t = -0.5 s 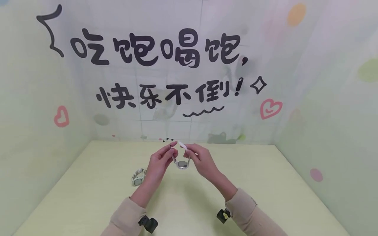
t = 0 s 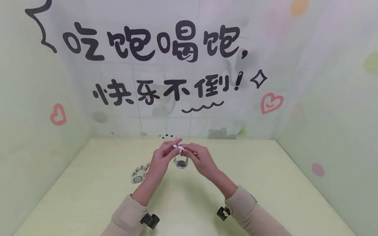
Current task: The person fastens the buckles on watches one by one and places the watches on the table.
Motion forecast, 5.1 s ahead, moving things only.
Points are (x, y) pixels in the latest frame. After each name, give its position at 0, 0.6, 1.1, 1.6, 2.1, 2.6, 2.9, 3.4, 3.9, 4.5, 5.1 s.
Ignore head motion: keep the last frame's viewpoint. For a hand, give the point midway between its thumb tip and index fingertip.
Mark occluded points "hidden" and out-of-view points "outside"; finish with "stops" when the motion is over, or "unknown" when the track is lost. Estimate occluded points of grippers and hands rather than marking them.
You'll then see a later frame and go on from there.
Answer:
left hand: (175, 144) (177, 148) (178, 150) (177, 153) (178, 152) (176, 152) (176, 153) (179, 154) (177, 153) (174, 150) (172, 154)

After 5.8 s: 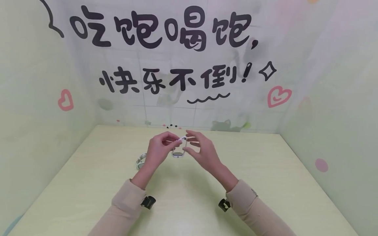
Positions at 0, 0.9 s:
white wristwatch: (180, 147) (164, 152)
left hand: (175, 140) (145, 138)
right hand: (178, 140) (158, 150)

